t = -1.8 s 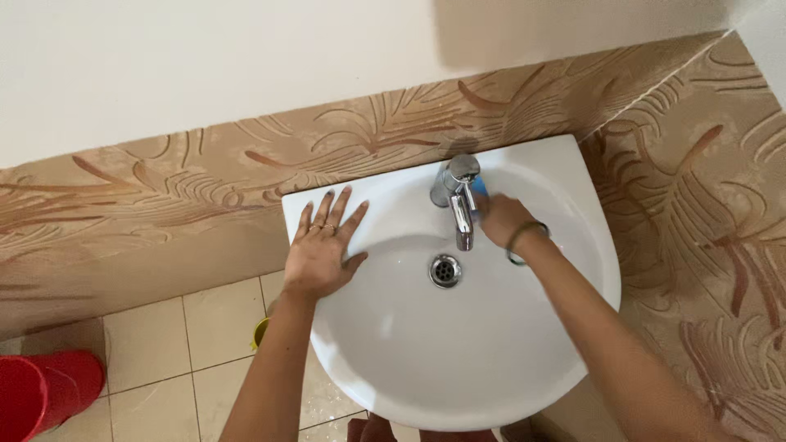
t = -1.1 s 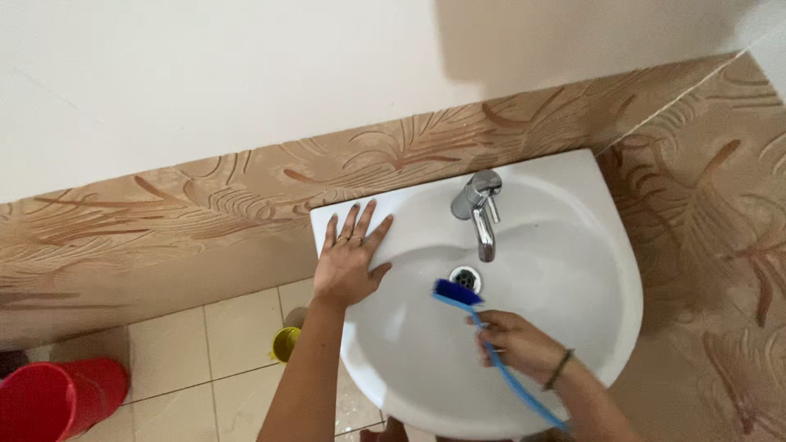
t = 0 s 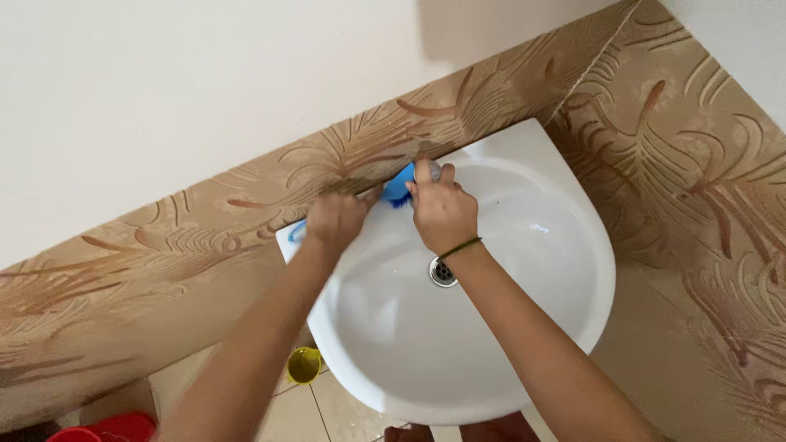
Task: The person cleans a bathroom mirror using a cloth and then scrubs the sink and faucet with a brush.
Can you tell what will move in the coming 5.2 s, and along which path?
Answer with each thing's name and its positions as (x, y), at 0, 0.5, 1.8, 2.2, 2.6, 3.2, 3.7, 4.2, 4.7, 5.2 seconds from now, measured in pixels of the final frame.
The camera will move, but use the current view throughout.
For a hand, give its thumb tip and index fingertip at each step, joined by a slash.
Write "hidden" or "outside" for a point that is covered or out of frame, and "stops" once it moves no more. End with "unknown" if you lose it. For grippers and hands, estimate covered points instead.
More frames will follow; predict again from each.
blue scrub brush: (352, 206) (361, 187) (372, 180) (327, 210) (342, 194) (335, 203) (345, 201) (371, 186) (357, 197) (331, 214)
left hand: (356, 210)/(380, 187) (369, 193)/(394, 187) (382, 190)/(387, 186) (349, 204)/(377, 191) (346, 203)/(375, 192) (345, 208)/(378, 195) (353, 208)/(387, 192) (382, 195)/(387, 186) (368, 198)/(390, 180) (338, 218)/(369, 192)
right hand: (408, 186)/(421, 161) (408, 189)/(419, 176) (397, 186)/(408, 172) (396, 187)/(407, 170) (394, 187)/(405, 168) (391, 192)/(402, 173) (394, 191)/(405, 174) (397, 188)/(407, 162) (395, 182)/(405, 156) (393, 184)/(405, 163)

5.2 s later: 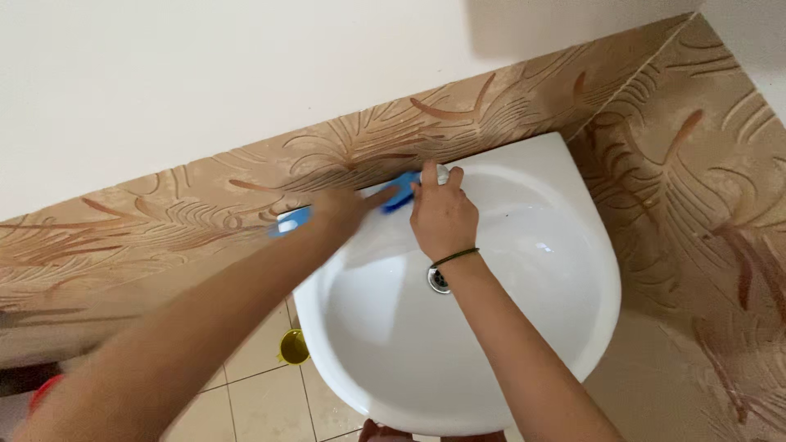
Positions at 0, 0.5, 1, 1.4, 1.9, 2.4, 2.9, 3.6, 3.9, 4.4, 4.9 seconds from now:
blue scrub brush: (346, 206) (323, 201) (368, 186) (364, 191) (336, 214) (335, 232) (326, 218) (370, 302) (445, 343) (586, 251) (551, 237)
left hand: (352, 211)/(388, 188) (328, 200)/(378, 190) (375, 198)/(403, 185) (378, 201)/(382, 199) (345, 212)/(388, 184) (343, 233)/(379, 192) (333, 221)/(377, 188) (374, 298)/(371, 295) (460, 313)/(467, 342) (349, 282)/(341, 227) (354, 270)/(352, 229)
right hand: (413, 186)/(429, 165) (416, 187)/(430, 163) (412, 188)/(426, 168) (414, 188)/(430, 163) (415, 185)/(429, 166) (419, 187)/(433, 177) (418, 180)/(433, 168) (444, 261)/(460, 245) (471, 287)/(444, 300) (539, 220)/(551, 208) (507, 220)/(503, 185)

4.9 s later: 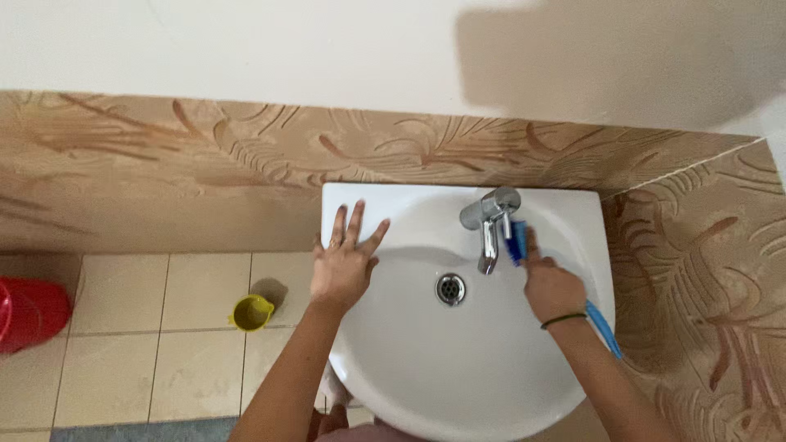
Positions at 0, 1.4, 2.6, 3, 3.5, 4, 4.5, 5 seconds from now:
blue scrub brush: (559, 289) (442, 345) (466, 318) (495, 334) (502, 336) (615, 282) outside (648, 338)
right hand: (523, 261)/(528, 228) (425, 336)/(404, 293) (455, 314)/(456, 303) (474, 323)/(462, 288) (464, 323)/(467, 303) (567, 289)/(544, 265) outside/(427, 414) (627, 329)/(608, 280)

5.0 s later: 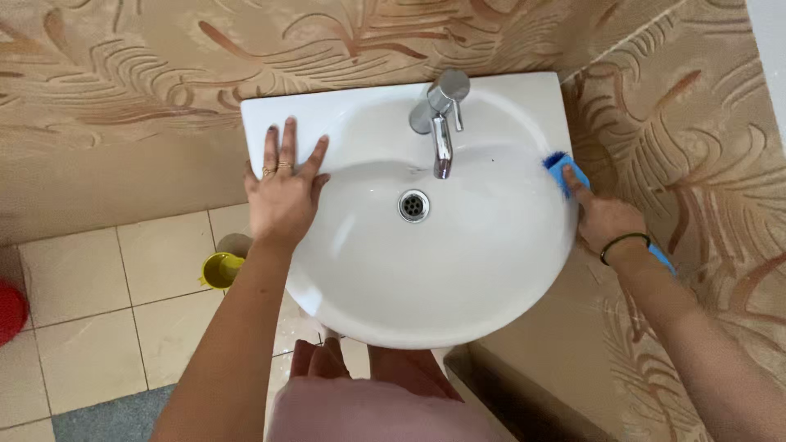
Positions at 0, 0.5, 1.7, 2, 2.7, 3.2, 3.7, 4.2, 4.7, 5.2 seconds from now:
blue scrub brush: (608, 219) (474, 335) (429, 303) (401, 278) (428, 213) stops
left hand: (327, 177)/(326, 141) (326, 172)/(325, 136) (326, 171)/(326, 133) (326, 167)/(326, 132) (323, 170)/(322, 133) (323, 171)/(321, 136) (322, 175)/(289, 128) (343, 167)/(317, 123) (420, 143)/(412, 97) (398, 192)/(392, 149)
right hand: (589, 215)/(569, 169) (448, 349)/(412, 298) (410, 326)/(362, 332) (405, 288)/(347, 304) (422, 134)/(465, 140) (465, 101)/(458, 76) (452, 178)/(437, 175) (460, 61)/(419, 71) (447, 192)/(432, 191) (484, 128)/(463, 130)

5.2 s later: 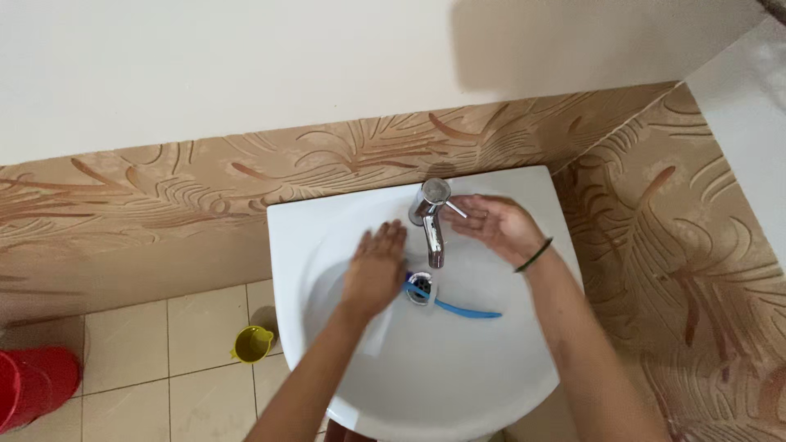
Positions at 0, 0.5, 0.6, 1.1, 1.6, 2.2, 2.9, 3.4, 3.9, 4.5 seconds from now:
blue scrub brush: (442, 304) (442, 304) (442, 304) (442, 304) (442, 304) (442, 304) (521, 269) (489, 358) (458, 340) (472, 363)
left hand: (404, 259)/(399, 222) (362, 236)/(322, 181) (365, 241)/(327, 178) (361, 240)/(326, 177) (362, 241)/(325, 179) (355, 246)/(317, 182) (356, 245)/(319, 181) (356, 241)/(320, 177) (359, 238)/(323, 173) (360, 235)/(323, 169)
right hand: (480, 204)/(462, 205) (518, 161)/(556, 146) (511, 159)/(549, 141) (501, 160)/(534, 145) (451, 219)/(448, 179) (490, 230)/(493, 190) (482, 260)/(478, 243) (446, 351)/(440, 336) (421, 326)/(411, 314) (435, 338)/(427, 323)

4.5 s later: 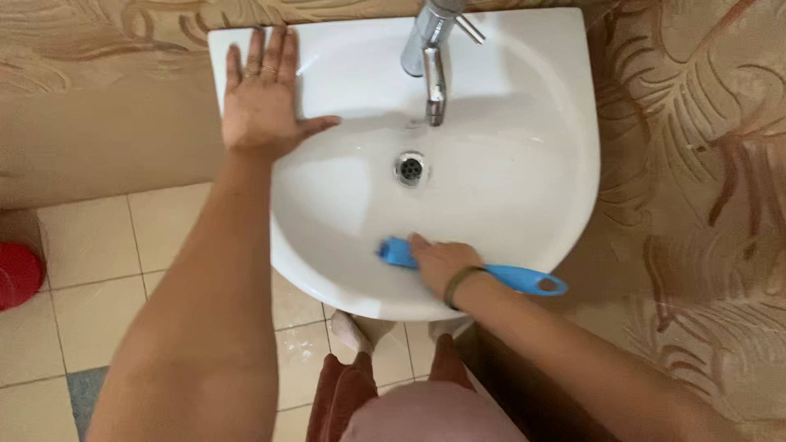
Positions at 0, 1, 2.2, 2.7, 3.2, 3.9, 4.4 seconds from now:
blue scrub brush: (472, 269) (455, 189) (431, 199) (420, 196) (526, 224) (451, 271) (412, 260)
right hand: (429, 256)/(421, 241) (428, 182)/(426, 158) (397, 180)/(407, 172) (377, 179)/(395, 149) (472, 252)/(472, 225) (414, 323)/(404, 285) (371, 297)/(360, 258)

